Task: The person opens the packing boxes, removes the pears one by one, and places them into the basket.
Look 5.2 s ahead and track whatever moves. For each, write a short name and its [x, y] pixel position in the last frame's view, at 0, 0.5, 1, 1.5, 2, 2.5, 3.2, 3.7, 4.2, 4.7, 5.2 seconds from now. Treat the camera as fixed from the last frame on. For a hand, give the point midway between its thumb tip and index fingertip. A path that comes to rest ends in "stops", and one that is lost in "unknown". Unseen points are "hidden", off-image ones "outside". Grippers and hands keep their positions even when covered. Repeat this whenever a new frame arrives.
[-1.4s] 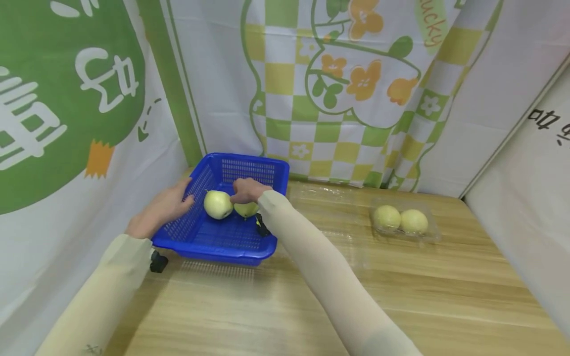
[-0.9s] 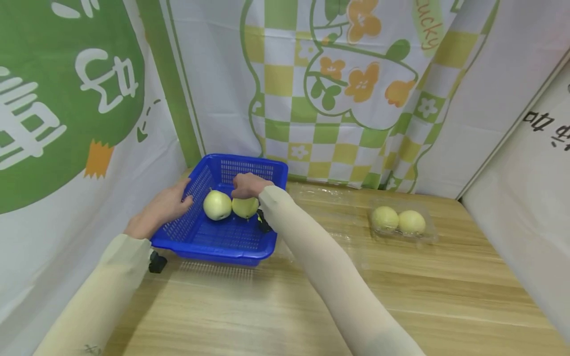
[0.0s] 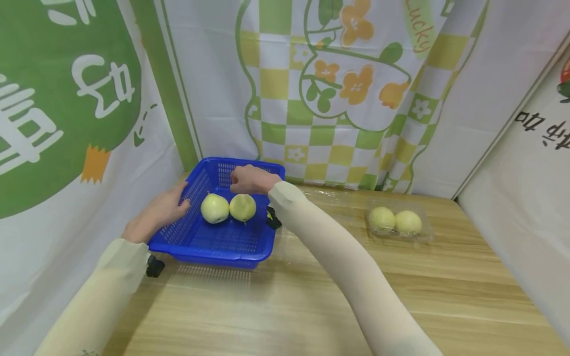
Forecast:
left hand: [183, 190] [183, 190] [183, 190] [183, 190] [181, 191] [183, 191] [198, 194] [217, 194] [238, 199] [259, 203] [280, 212]
right hand: [231, 189] [242, 186] [262, 187] [288, 193] [311, 200] [334, 203] [361, 196] [379, 197] [400, 198] [415, 204] [420, 213]

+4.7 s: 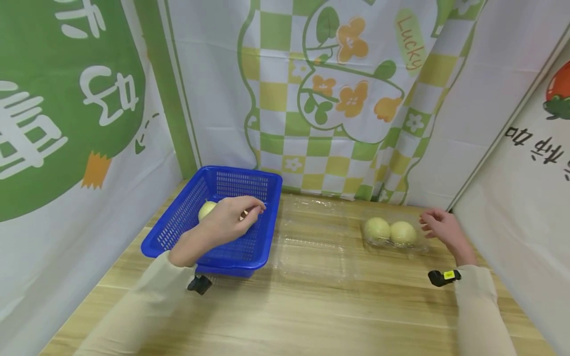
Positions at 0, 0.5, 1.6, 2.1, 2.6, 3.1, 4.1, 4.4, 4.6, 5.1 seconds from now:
clear plastic clamshell box: [395, 234] [395, 234] [395, 234] [393, 235] [393, 234] [392, 234] [394, 235] [393, 236] [393, 240] [394, 246]
left hand: [256, 210] [277, 218] [328, 247] [347, 246] [365, 236] [379, 233] [376, 243] [378, 246] [381, 249] [390, 257]
right hand: [410, 214] [414, 222] [412, 232] [410, 236] [410, 237] [411, 237] [412, 240] [413, 242] [413, 244] [417, 248]

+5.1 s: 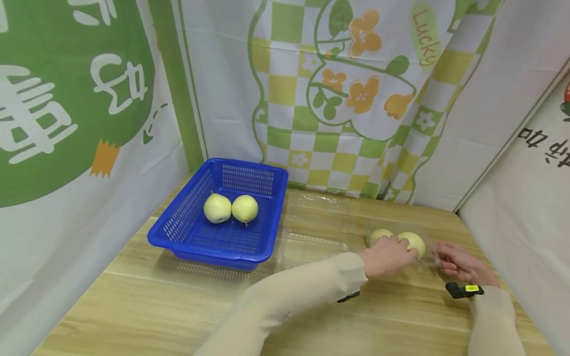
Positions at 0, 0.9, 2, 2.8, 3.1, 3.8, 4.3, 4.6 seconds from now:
left hand: [395, 256] [400, 262] [401, 266] [397, 260] [401, 255] [408, 253] [406, 237] [401, 221]

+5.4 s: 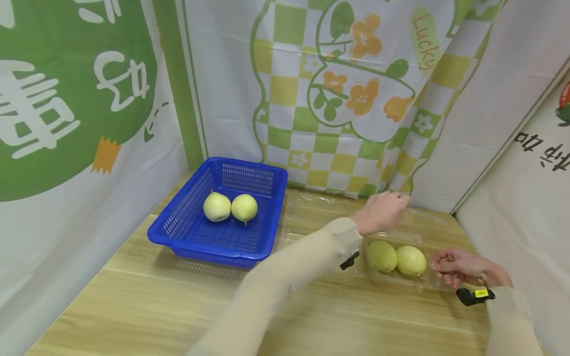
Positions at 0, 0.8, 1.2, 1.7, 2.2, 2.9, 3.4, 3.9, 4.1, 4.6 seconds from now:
left hand: [394, 205] [367, 194] [352, 190] [344, 193] [328, 192] [308, 186] [283, 178] [260, 175] [250, 178] [222, 183]
right hand: [423, 265] [423, 267] [423, 267] [423, 265] [424, 257] [421, 235] [413, 234] [401, 239] [400, 241] [394, 245]

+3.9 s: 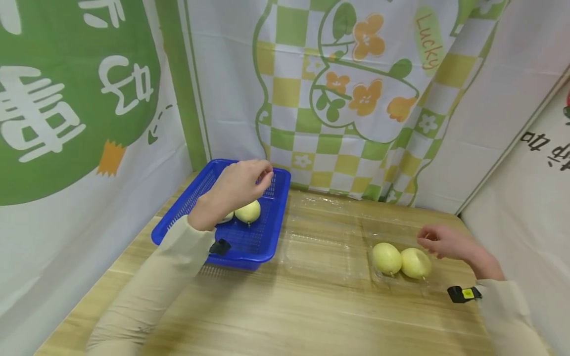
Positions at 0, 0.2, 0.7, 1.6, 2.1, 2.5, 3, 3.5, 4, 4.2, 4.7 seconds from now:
pale yellow pear: [416, 263] [416, 263] [416, 263] [416, 263] [416, 263] [415, 264] [415, 265] [415, 264] [417, 258] [418, 253] [405, 236]
left hand: [263, 176] [253, 180] [225, 185] [193, 190] stops
right hand: [406, 240] [405, 242] [398, 246] [394, 254] [394, 257] [393, 259] [388, 264] [385, 263] [393, 259] [395, 252] [380, 234]

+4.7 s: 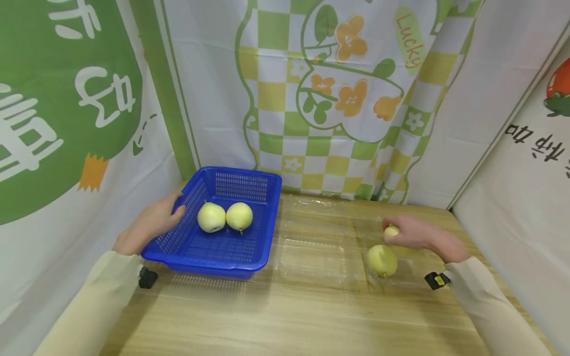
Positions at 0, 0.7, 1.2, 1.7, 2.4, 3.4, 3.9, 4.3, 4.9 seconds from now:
pale yellow pear: [397, 234] [345, 211] [315, 208] [272, 209] [236, 207] [210, 219] [208, 228] [209, 233] [209, 236]
right hand: [373, 234] [321, 212] [292, 210] [252, 209] [214, 207] [186, 219] [184, 229] [186, 237] [186, 238]

